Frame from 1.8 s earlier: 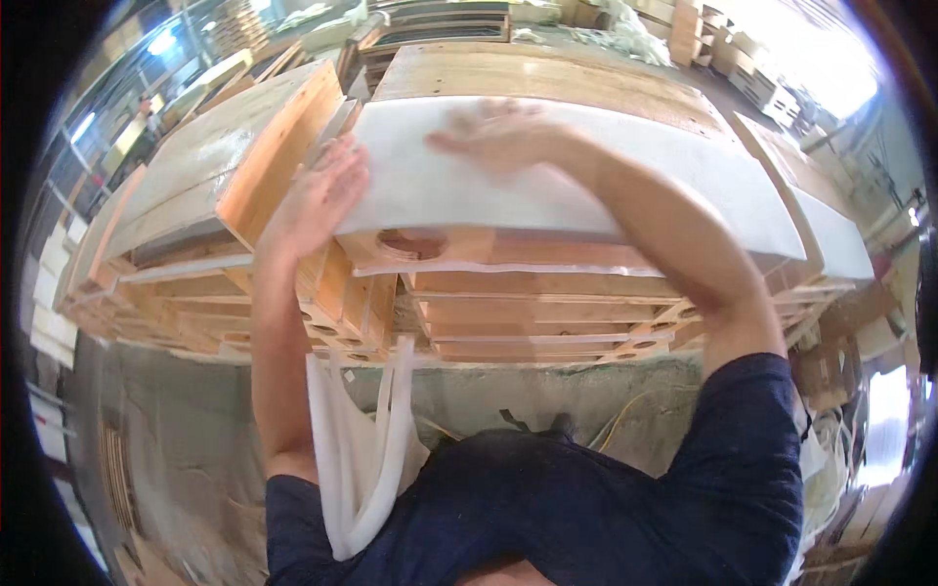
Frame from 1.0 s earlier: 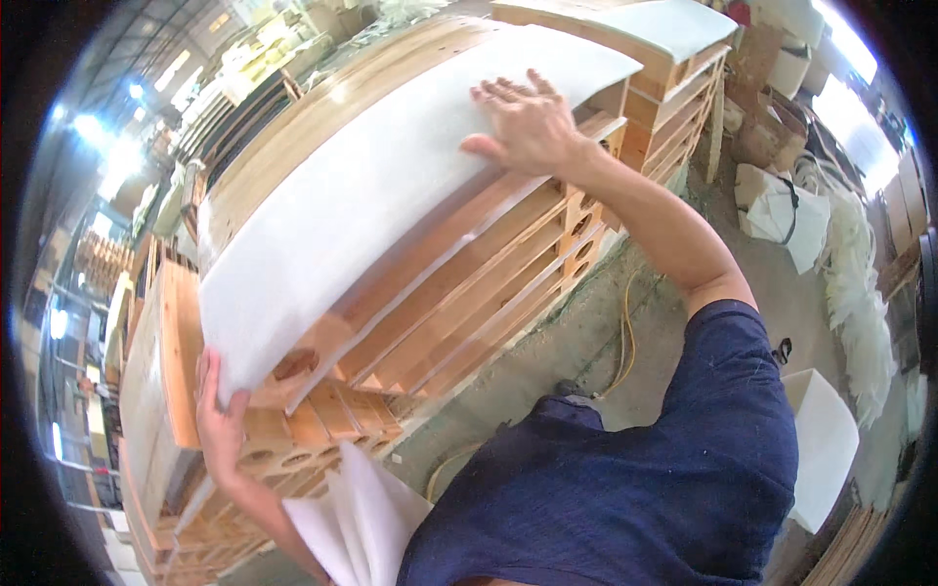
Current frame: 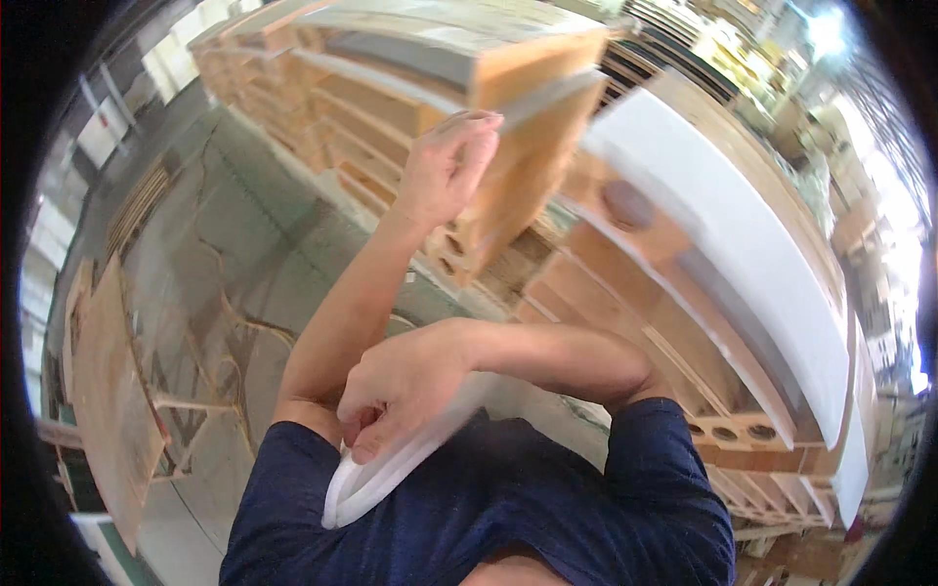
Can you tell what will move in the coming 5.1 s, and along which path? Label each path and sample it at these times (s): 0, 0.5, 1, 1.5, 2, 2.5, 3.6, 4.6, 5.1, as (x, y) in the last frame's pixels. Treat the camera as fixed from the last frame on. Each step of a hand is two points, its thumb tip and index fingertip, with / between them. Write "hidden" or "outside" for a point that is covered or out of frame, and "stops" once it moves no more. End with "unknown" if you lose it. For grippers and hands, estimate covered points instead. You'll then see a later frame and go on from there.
bundle of white foam sheets: (393, 461) (189, 391) (183, 246) (204, 186) (209, 123) (241, 124) (245, 116) (254, 128) (243, 107)
white foam sheet: hidden (182, 403) (188, 185) (162, 114) (270, 10) outside outside (370, 10) (387, 16)
left hand: (493, 139)/(496, 124) (197, 140)/(222, 128) (165, 158)/(167, 151) (155, 131)/(146, 138) (243, 31)/(251, 26) (323, 3)/outside (326, 3)/outside (354, 8)/(368, 3) (337, 20)/(359, 9)
right hand: (362, 462)/(363, 440) (189, 383)/(205, 395) (193, 135)/(197, 139) (171, 71)/(183, 60) outside outside outside outside outside

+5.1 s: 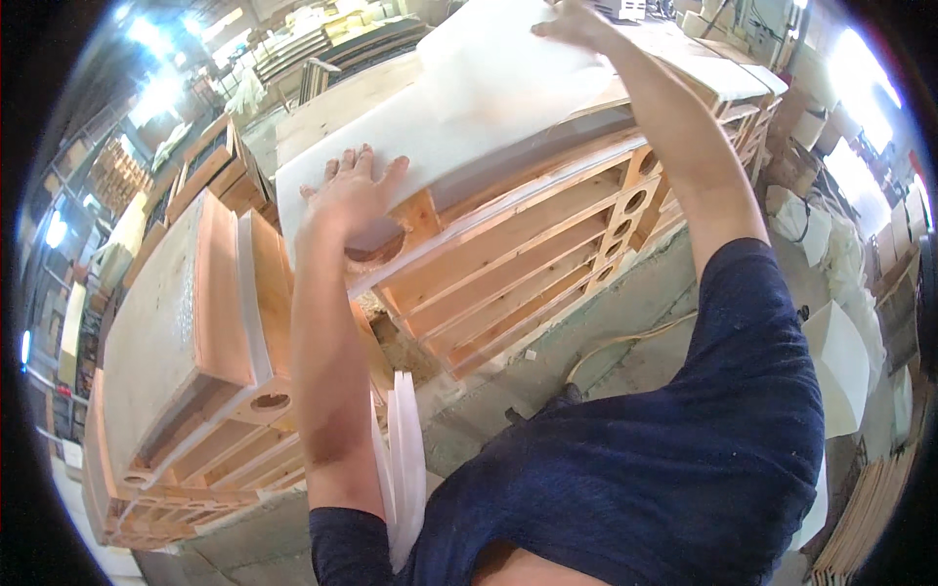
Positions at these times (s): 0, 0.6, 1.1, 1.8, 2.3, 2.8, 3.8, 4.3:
bundle of white foam sheets: (402, 461) (459, 451) (497, 441) (685, 253) (688, 257) (688, 257) (702, 203) (684, 218)
white foam sheet: (447, 117) (425, 117) (419, 123) (468, 105) (475, 106) (470, 114) (441, 104) (453, 131)
left hand: (403, 163)/(361, 148) (435, 141)/(380, 134) (465, 134)/(403, 125) (623, 72)/(629, 34) (621, 89)/(632, 76) (621, 95)/(631, 84) (641, 76)/(614, 64) (617, 81)/(581, 68)
right hand: (535, 36)/(548, 23) (529, 20)/(541, 9) (520, 67)/(535, 66) outside/(588, 14) (619, 48)/(603, 30) (615, 57)/(600, 38) (559, 43)/(548, 42) (578, 57)/(556, 45)

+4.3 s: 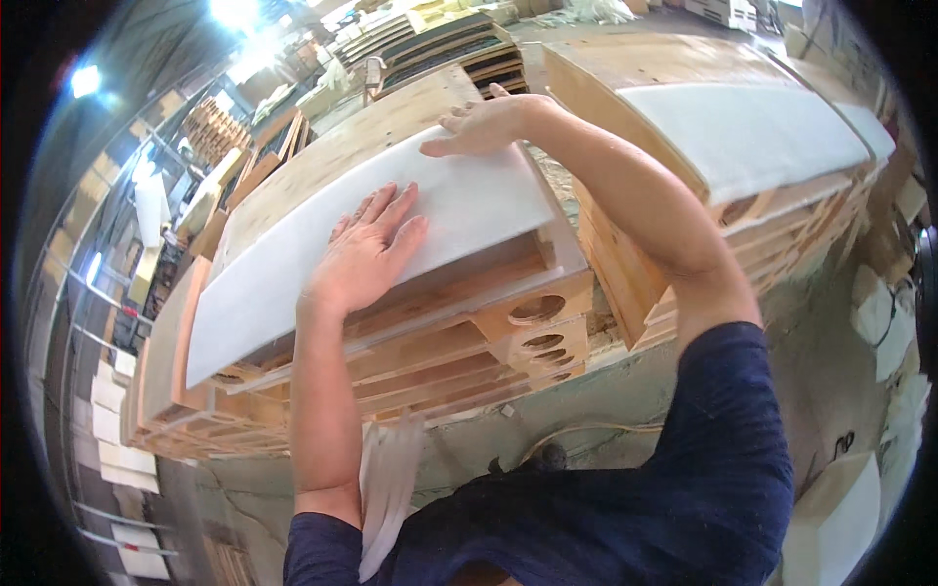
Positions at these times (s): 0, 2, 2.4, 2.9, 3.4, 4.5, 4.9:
bundle of white foam sheets: (387, 483) (269, 478) (287, 491) (243, 511) (235, 551) (199, 537) (160, 527)
left hand: (432, 220)/(414, 183) (223, 339)/(217, 312) (215, 348)/(207, 333) (202, 368)/(195, 346) (180, 455)/(186, 442) (150, 477)/(153, 467) (134, 485)/(132, 475)
right hand: (428, 155)/(444, 115) (417, 209)/(481, 142) (485, 203)/(519, 155) (266, 292)/(282, 239) (168, 407)/(158, 383) (195, 541)/(204, 540) (192, 504)/(194, 502)

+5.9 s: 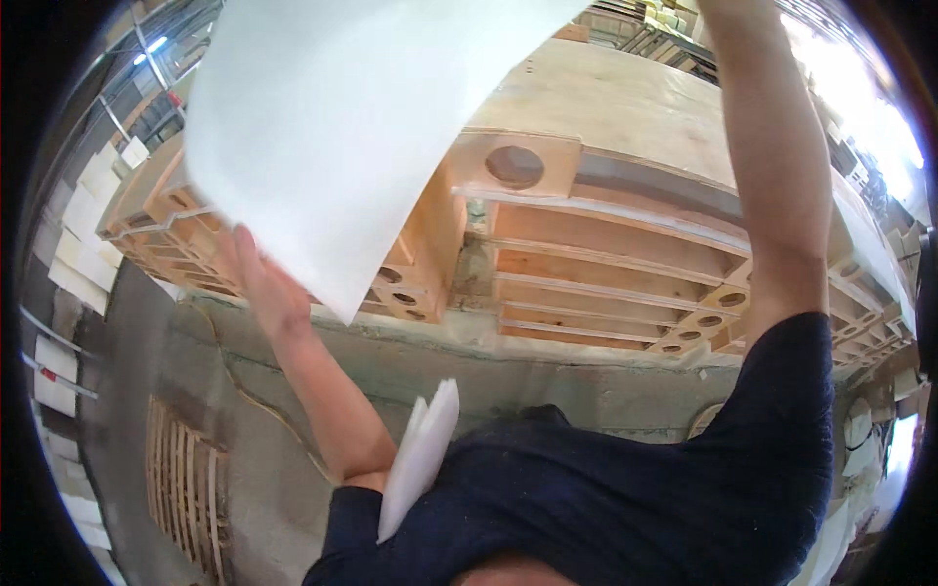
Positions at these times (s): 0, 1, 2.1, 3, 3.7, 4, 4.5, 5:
bundle of white foam sheets: (418, 454) (411, 319) (389, 307) (398, 291) (511, 329) (513, 336) (543, 317) (740, 312)
white foam sheet: (352, 103) (608, 79) (591, 76) (639, 120) (658, 118) (642, 127) (639, 132) (700, 143)
left hand: (244, 224)/(234, 209) (485, 90)/(480, 78) (488, 108)/(478, 97) (573, 133)/(563, 107) (666, 127)/(637, 98) (666, 146)/(637, 110) (685, 156)/(665, 108) (801, 197)/(811, 153)

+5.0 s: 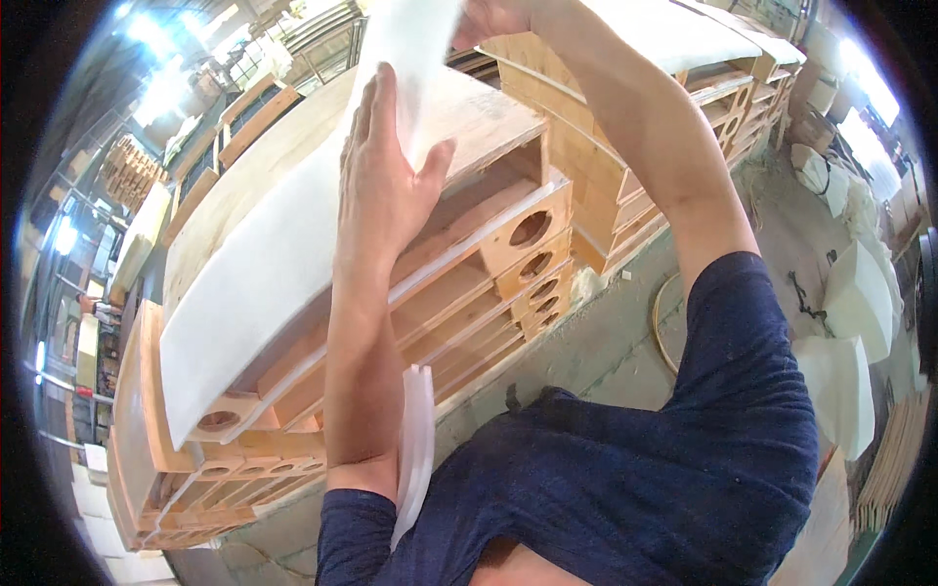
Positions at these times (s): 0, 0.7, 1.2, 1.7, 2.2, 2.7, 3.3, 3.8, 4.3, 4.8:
bundle of white foam sheets: (415, 447) (482, 408) (504, 383) (531, 346) (462, 422) (389, 506) (311, 543) (311, 537) (325, 564) outside
white foam sheet: (293, 227) (332, 197) (325, 199) (317, 190) (314, 238) (314, 238) (314, 238) (314, 238) (314, 238) hidden
left hand: (441, 134)/(386, 65) (442, 174)/(468, 134) (505, 109)/(465, 91) (517, 126)/(480, 102) (429, 160)/(389, 142) (278, 275)/(246, 262) (191, 388)/(179, 372) (192, 414)/(170, 393) (204, 416)/(168, 410) (206, 545)/(199, 535)
right hand: outside/(408, 19) (455, 79)/(440, 44) (421, 64)/(423, 68) (413, 77)/(402, 76) (380, 119)/(369, 99) (450, 125)/(443, 91) (197, 417)/(194, 357) (485, 128)/(520, 77) (342, 209)/(389, 116) outside

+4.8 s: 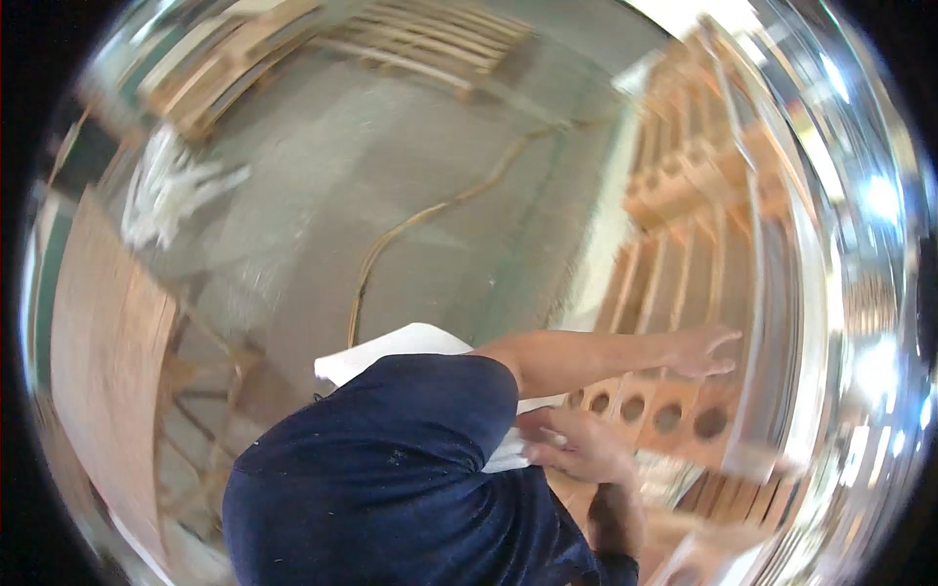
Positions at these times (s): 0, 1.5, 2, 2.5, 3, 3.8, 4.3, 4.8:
bundle of white foam sheets: (403, 349) (623, 101) (661, 103) (711, 112) (712, 113) (706, 116) (700, 126) (714, 123)
white foam sheet: hidden (676, 43) (807, 120) (825, 230) (821, 249) (821, 227) (808, 258) (803, 271)
left hand: (732, 368)/(737, 336) (662, 22)/(645, 15) (753, 86)/(748, 84) (797, 158)/(801, 165) (796, 173)/(798, 183) (786, 181)/(790, 188) (799, 207)/(802, 219) (789, 213)/(798, 228)
right hand: (530, 455)/(524, 419) (718, 31)/(712, 30) (893, 168)/(894, 181) (903, 351)/(916, 375) (902, 350)/(915, 389) (896, 281)/(903, 315) (886, 339)/(892, 362) (837, 367)/(835, 393)

